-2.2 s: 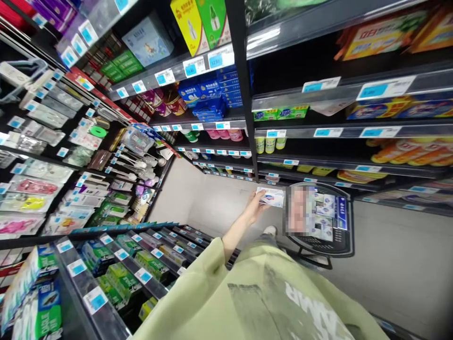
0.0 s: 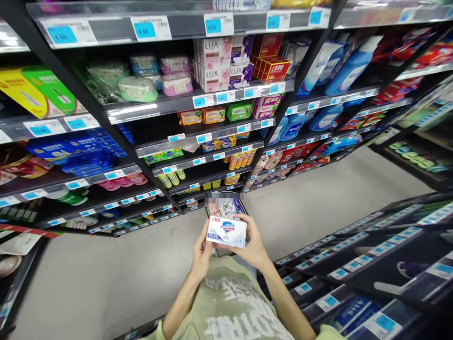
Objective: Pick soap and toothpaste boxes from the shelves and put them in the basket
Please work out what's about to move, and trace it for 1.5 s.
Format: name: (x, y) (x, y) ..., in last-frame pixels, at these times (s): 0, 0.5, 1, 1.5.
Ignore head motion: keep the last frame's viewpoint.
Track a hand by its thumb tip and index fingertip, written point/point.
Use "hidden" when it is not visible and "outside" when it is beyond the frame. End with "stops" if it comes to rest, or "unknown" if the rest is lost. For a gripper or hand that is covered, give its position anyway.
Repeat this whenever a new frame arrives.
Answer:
right hand: (224, 245)/(234, 217) (229, 238)/(236, 213) stops

